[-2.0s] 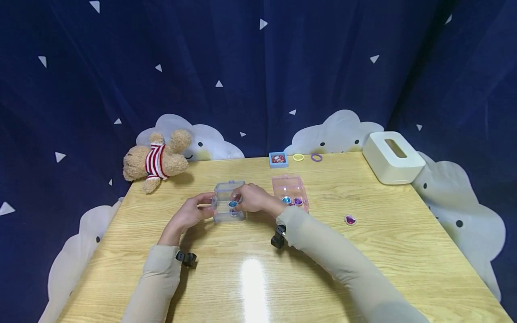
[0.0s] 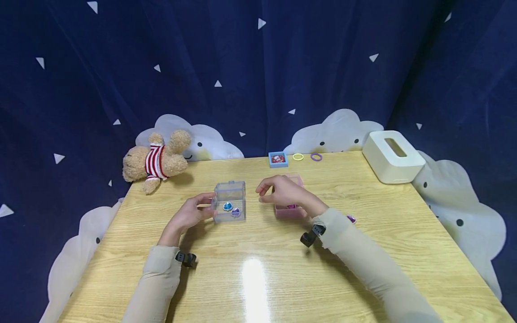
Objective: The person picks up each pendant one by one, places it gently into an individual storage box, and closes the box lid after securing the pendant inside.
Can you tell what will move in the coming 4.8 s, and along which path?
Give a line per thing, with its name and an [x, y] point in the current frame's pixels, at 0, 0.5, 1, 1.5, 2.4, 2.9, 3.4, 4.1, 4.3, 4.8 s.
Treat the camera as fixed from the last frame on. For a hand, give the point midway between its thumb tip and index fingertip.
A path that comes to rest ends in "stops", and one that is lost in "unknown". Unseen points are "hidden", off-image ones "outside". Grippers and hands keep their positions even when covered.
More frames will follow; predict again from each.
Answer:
magenta heart pendant: [351, 219] [351, 219] [351, 219] [351, 219] [348, 218] [346, 216] [336, 205] [300, 192] [289, 190] [267, 188]
right hand: [261, 197] [290, 194] [315, 199] [338, 207] [349, 219] [347, 218] [337, 206] [302, 194] [291, 193] [268, 189]

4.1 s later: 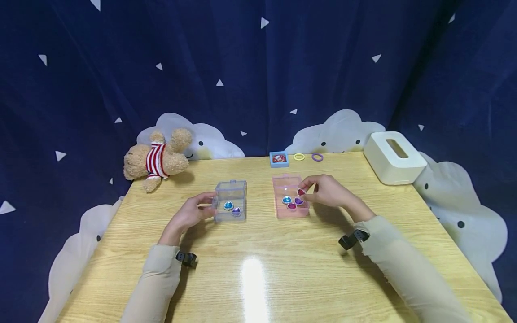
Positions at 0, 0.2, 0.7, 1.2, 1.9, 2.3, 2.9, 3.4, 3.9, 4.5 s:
magenta heart pendant: [301, 192] [290, 190] [268, 188] [244, 194] [234, 203] [232, 206] [228, 215] stops
right hand: [303, 194] [292, 193] [269, 189] [246, 194] [236, 205] [235, 208] [235, 207] [238, 194] [244, 185] [243, 185]

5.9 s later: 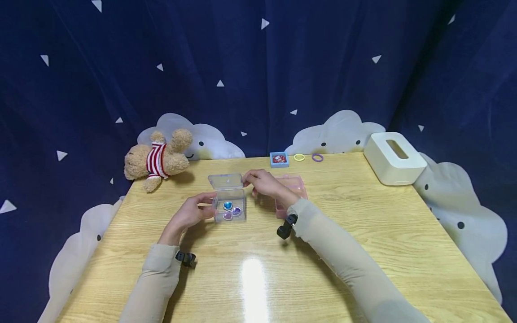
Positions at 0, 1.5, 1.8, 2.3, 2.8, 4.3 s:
left hand: [219, 203] [218, 201] [217, 201] [220, 194] [249, 192] [281, 200]
right hand: [246, 179] [243, 192] [246, 190] [272, 177] [295, 172] [305, 178]

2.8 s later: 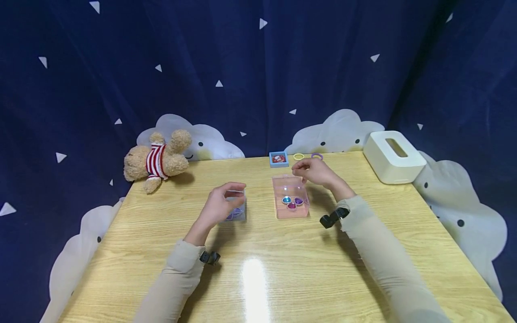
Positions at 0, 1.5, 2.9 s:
left hand: [248, 192] [281, 200] [281, 202]
right hand: [294, 172] [305, 177] [307, 184]

